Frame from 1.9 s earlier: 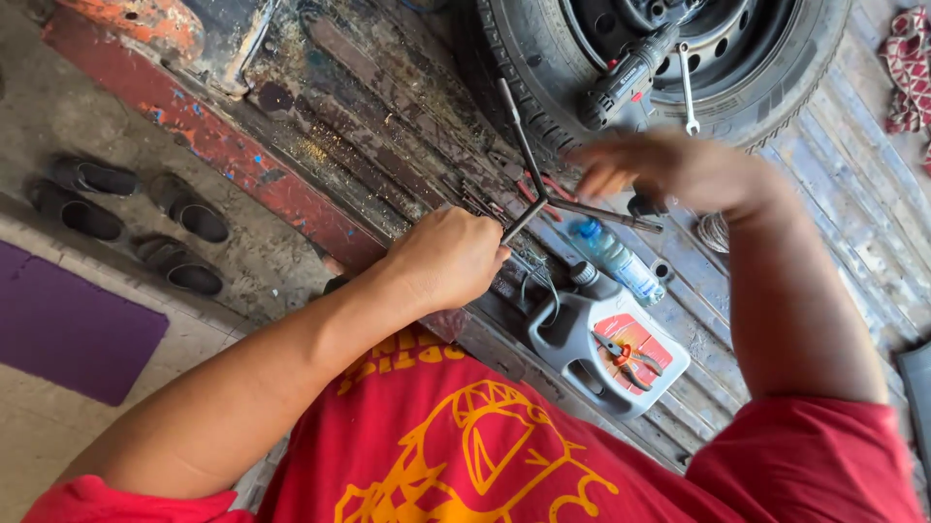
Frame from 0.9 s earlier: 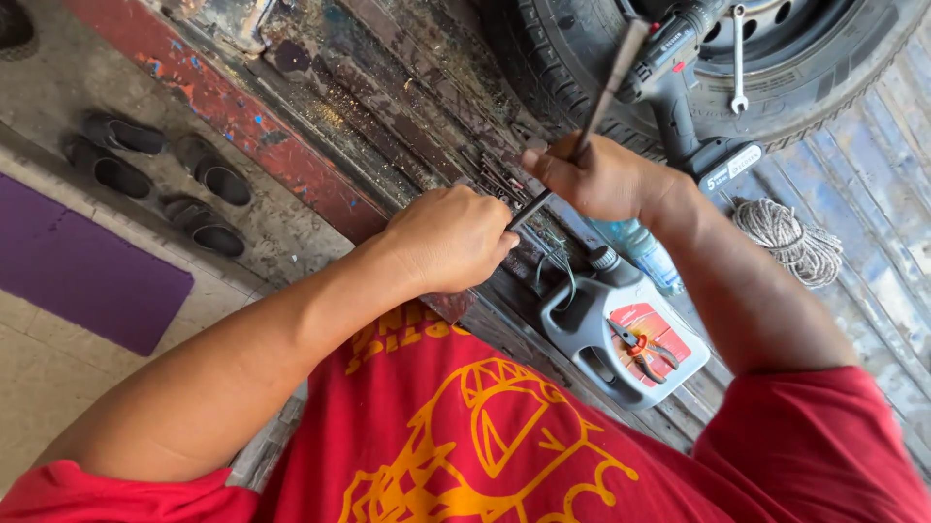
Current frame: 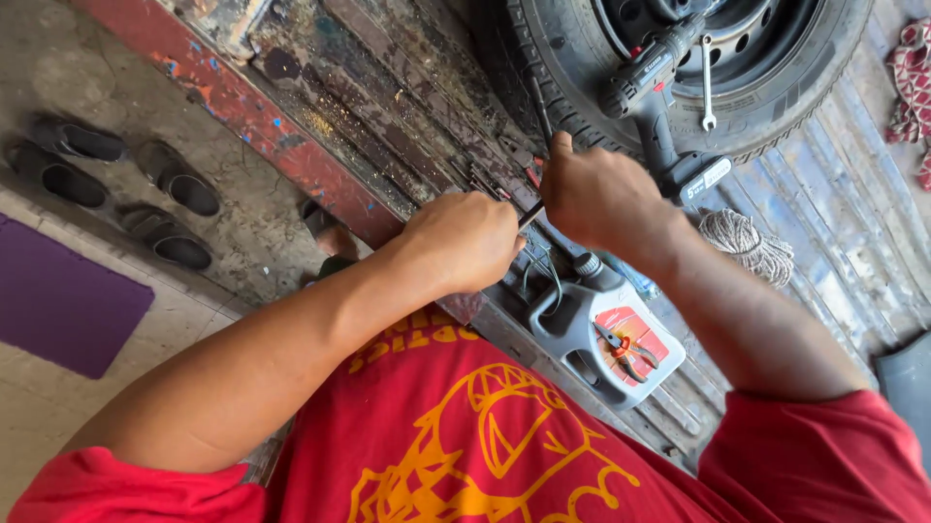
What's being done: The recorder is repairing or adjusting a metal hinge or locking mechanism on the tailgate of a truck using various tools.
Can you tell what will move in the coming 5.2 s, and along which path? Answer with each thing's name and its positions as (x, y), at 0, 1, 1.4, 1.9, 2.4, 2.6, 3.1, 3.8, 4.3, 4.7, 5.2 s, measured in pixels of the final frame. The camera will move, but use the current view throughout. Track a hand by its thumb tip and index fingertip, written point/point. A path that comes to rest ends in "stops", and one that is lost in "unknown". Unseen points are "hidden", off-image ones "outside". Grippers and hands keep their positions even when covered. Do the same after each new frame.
Y-shaped metal socket wrench: (557, 192) (566, 191) (567, 185) (559, 191) (669, 162) (666, 175) (616, 200) (591, 182) (591, 184) (593, 182) (593, 190)
left hand: (519, 242)/(487, 244) (516, 248)/(485, 247) (515, 248)/(484, 245) (515, 241)/(478, 253) (515, 255)/(478, 248) (506, 271)/(480, 252) (490, 248)/(472, 240) (525, 247)/(515, 219) (517, 246)/(508, 226) (519, 251)/(507, 231) (518, 246)/(497, 230)
right hand: (548, 166)/(568, 133) (571, 245)/(610, 182) (575, 187)/(565, 178) (539, 175)/(570, 196) (676, 125)/(659, 172) (679, 142)/(657, 182) (616, 191)/(613, 206) (585, 202)/(581, 177) (580, 210)/(579, 173) (583, 204)/(580, 166) (586, 213)/(583, 183)

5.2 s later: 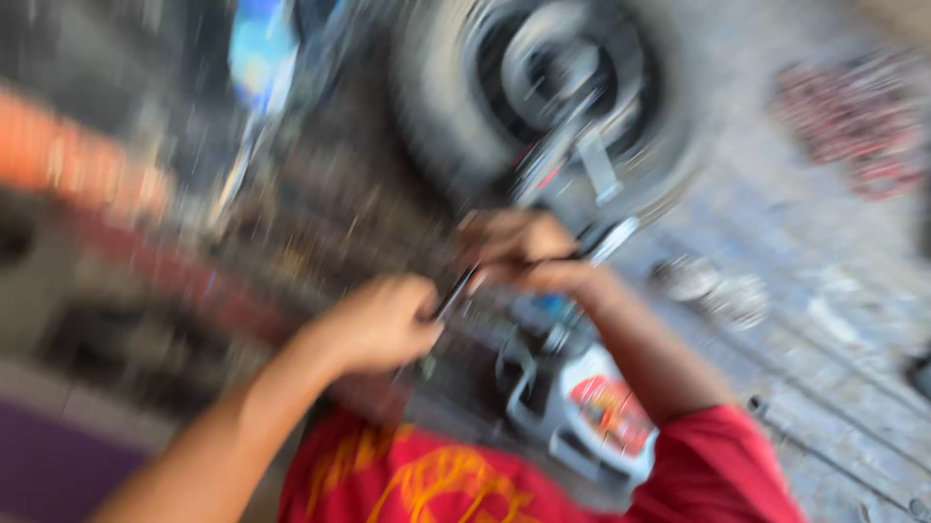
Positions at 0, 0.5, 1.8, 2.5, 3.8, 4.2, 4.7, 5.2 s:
Y-shaped metal socket wrench: (479, 264) (467, 265) (481, 266) (481, 257) (489, 261) (496, 274) (491, 269) (480, 278)
left hand: (438, 326)/(419, 318) (442, 322)/(423, 327) (463, 300)/(462, 230) (509, 265)/(470, 257) (516, 278)/(493, 264) (524, 275)/(498, 272) (560, 251)/(525, 254) (445, 174)/(453, 204)
right hand: (475, 284)/(465, 262) (463, 283)/(457, 261) (527, 286)/(537, 270) (480, 257)/(466, 217) (567, 275)/(570, 246) (477, 275)/(473, 230) (472, 252)/(464, 230) (511, 292)/(531, 286)

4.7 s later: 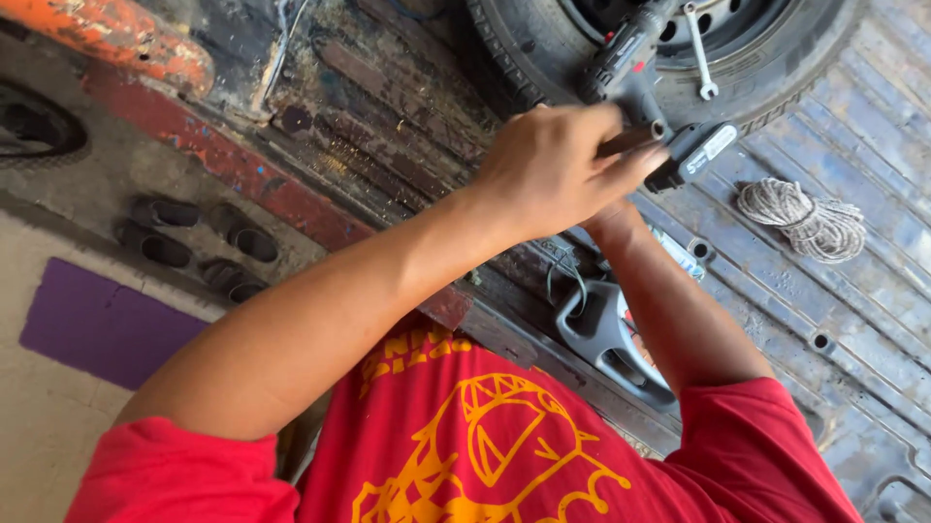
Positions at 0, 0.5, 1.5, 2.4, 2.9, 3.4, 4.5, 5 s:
Y-shaped metal socket wrench: (560, 177) (545, 187) (544, 204) (544, 201) (534, 205) (551, 197) (551, 207) (569, 201)
left hand: (657, 158)/(608, 160) (522, 52)/(527, 94) (661, 263)/(622, 218) (660, 273)/(652, 150) (693, 276)/(641, 223) (519, 53)/(532, 121) (689, 205)/(659, 190) (604, 145)/(579, 89)
right hand: (539, 158)/(533, 130) (578, 208)/(602, 203) (508, 93)/(492, 101) (676, 205)/(646, 215) (508, 100)/(496, 105) (652, 197)/(638, 202) (562, 142)/(543, 154) (673, 212)/(656, 227)

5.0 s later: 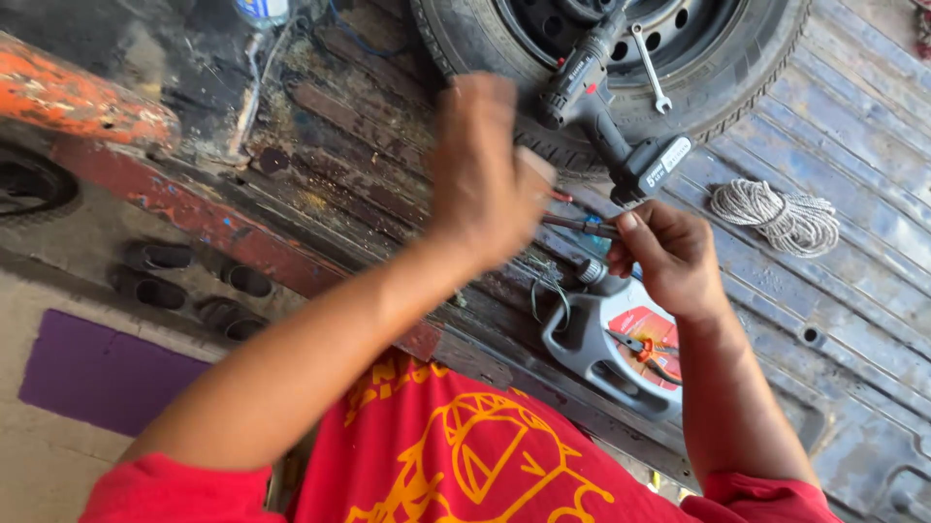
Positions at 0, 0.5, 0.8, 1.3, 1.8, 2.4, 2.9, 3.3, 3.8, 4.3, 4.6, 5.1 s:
Y-shaped metal socket wrench: (531, 215) (496, 220) (503, 221) (508, 215) (506, 219) (535, 237) (532, 209) (490, 214) (494, 210) (505, 199) (500, 218) (493, 205)
left hand: (551, 162)/(521, 112) (640, 282)/(612, 233) (620, 218)/(593, 211) (463, 80)/(446, 84) (627, 282)/(607, 233) (581, 182)/(565, 204) (541, 175)/(508, 107) (636, 277)/(611, 227) (455, 82)/(465, 130) (632, 240)/(638, 148) (643, 273)/(629, 211) (485, 72)/(496, 100)
right hand: (629, 218)/(616, 234) (485, 100)/(455, 94) (491, 141)/(483, 156) (608, 206)/(598, 192) (543, 120)/(495, 114) (514, 180)/(507, 194) (610, 210)/(594, 223) (516, 110)/(478, 105) (559, 191)/(557, 214) (646, 180)/(613, 167) (544, 130)/(501, 116) (551, 189)/(538, 196)

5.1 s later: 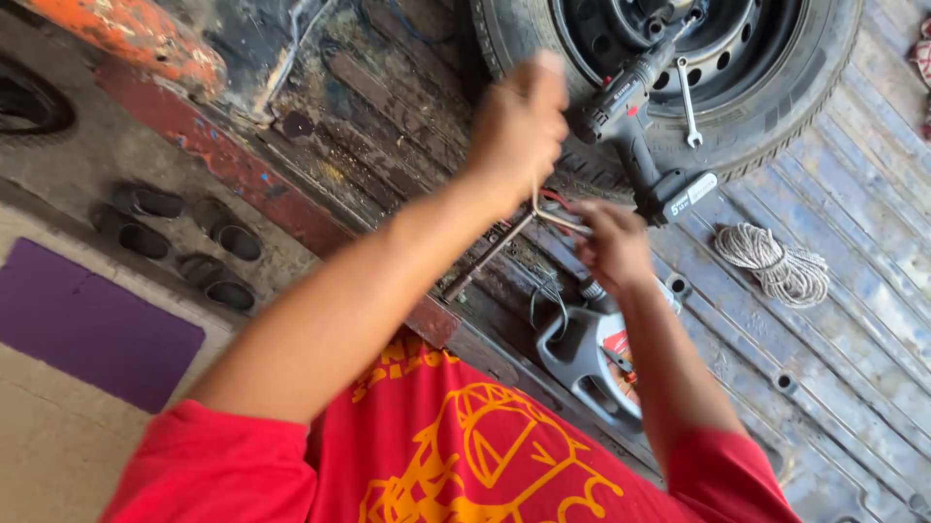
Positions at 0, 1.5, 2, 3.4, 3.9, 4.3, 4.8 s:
Y-shaped metal socket wrench: (535, 211) (537, 209) (534, 219) (518, 238) (503, 214) (532, 214) (512, 219)
left hand: (563, 78)/(567, 108) (505, 81)/(509, 111) (653, 299)/(668, 229) (648, 301)/(630, 277) (527, 103)/(524, 120) (589, 190)/(601, 138) (640, 283)/(625, 243)
right hand: (590, 204)/(575, 209) (645, 225)/(637, 241) (580, 175)/(538, 168) (521, 145)/(490, 144) (565, 207)/(553, 210) (642, 242)/(616, 239) (496, 120)/(454, 115)

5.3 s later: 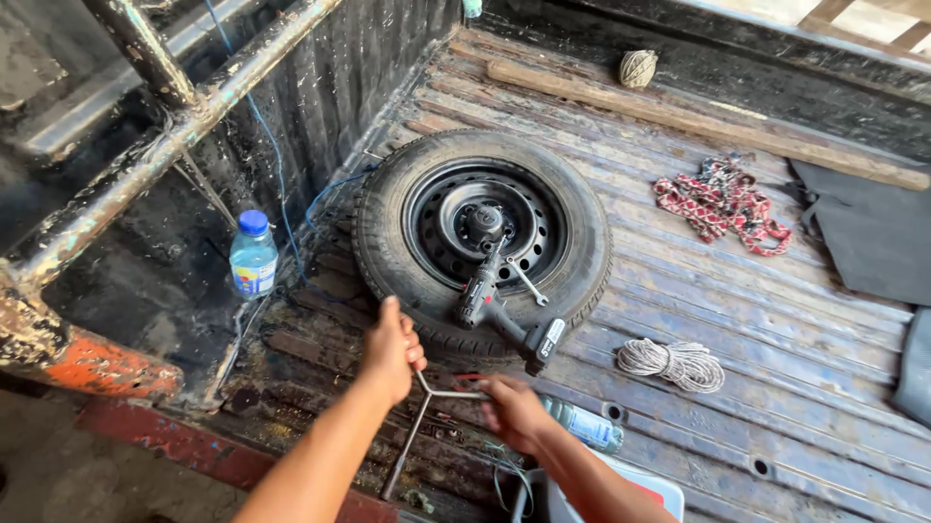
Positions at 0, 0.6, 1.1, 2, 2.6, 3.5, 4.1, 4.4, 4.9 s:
Y-shaped metal socket wrench: (431, 392) (439, 398) (434, 403) (451, 392) (437, 395) (457, 383) (438, 376) (442, 378) (453, 374)
left hand: (400, 300)/(413, 334) (555, 428)/(539, 364) (553, 409)/(532, 402) (554, 416)/(540, 358) (541, 400)/(517, 386) (522, 353)/(499, 308) (550, 377)/(538, 365) (434, 303)/(439, 317) (511, 346)/(489, 318)
right hand: (482, 382)/(474, 387) (514, 371)/(487, 351) (406, 349)/(385, 330) (533, 381)/(518, 375) (403, 331)/(362, 304) (535, 346)/(502, 355) (392, 299)/(376, 302) (481, 353)/(470, 361) (556, 336)/(528, 340)

